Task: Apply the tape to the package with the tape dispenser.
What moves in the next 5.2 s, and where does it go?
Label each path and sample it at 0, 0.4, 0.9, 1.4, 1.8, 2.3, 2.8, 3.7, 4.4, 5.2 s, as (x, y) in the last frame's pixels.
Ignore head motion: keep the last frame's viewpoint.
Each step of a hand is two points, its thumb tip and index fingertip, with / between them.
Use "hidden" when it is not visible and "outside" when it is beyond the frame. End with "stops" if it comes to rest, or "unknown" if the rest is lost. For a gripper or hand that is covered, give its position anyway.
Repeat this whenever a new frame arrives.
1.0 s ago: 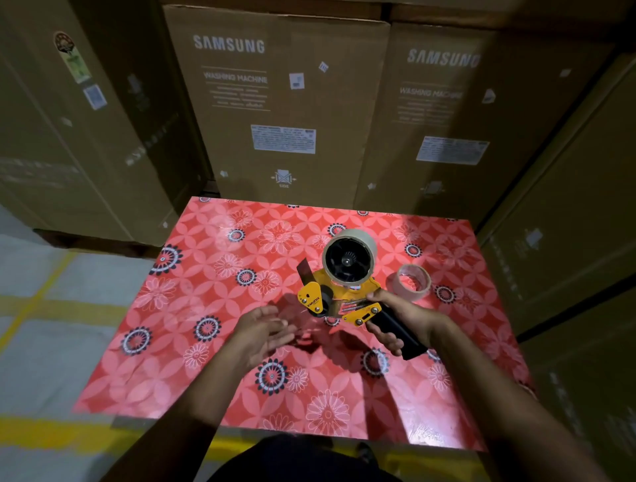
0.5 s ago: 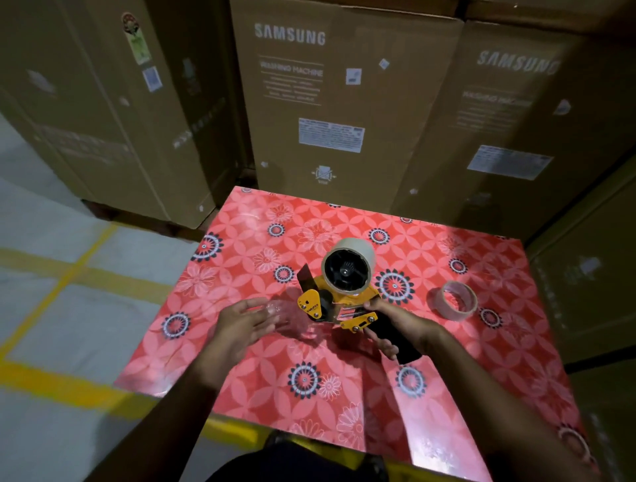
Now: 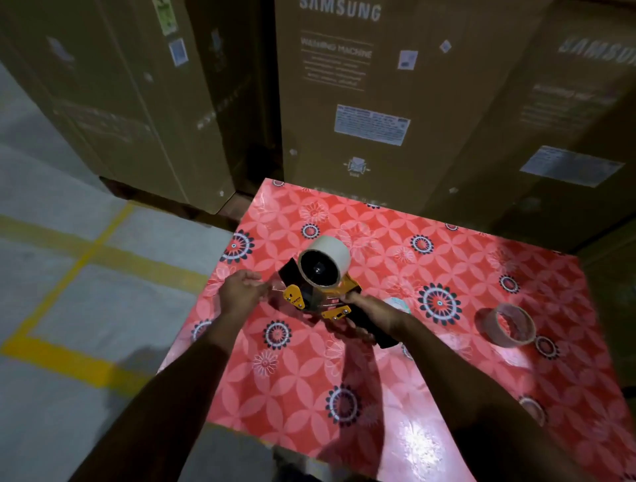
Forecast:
yellow and black tape dispenser with tape roll: (326, 292) (312, 292) (313, 299) (368, 308) (376, 301) (385, 297) (389, 285) (338, 292) (329, 289) (350, 296)
left hand: (268, 290)/(261, 281) (260, 293)/(250, 273) (274, 309)/(268, 284) (285, 314)/(274, 284) (312, 308)/(299, 295) (349, 324)/(347, 332) (351, 310)/(361, 321) (255, 284)/(248, 275) (254, 282)/(226, 267) (294, 308)/(282, 277)
right hand: (338, 296)/(352, 323) (321, 295)/(323, 320) (325, 302)/(335, 333) (381, 311)/(388, 341) (393, 305)/(405, 337) (402, 302)/(420, 334) (409, 294)/(426, 325) (351, 298)/(356, 323) (346, 289)/(354, 317) (366, 298)/(376, 326)

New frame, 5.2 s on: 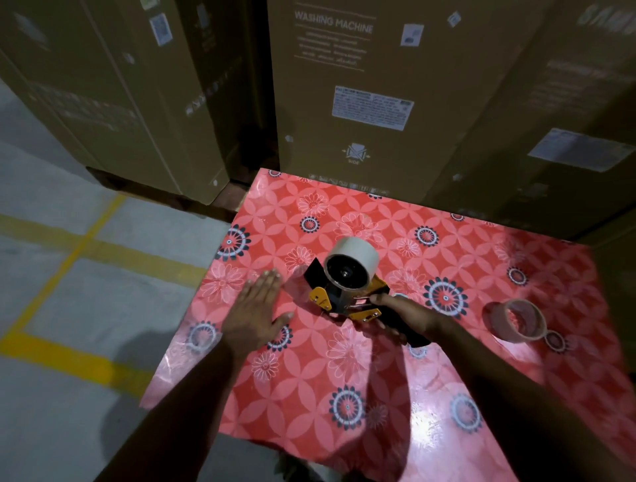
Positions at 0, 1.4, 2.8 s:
yellow and black tape dispenser with tape roll: (351, 295) (432, 324) (436, 315)
left hand: (292, 308)/(279, 274) (381, 358)/(362, 305) (339, 367)/(322, 305)
right hand: (368, 297)/(378, 326) (457, 334)/(450, 322) (429, 321)/(420, 355)

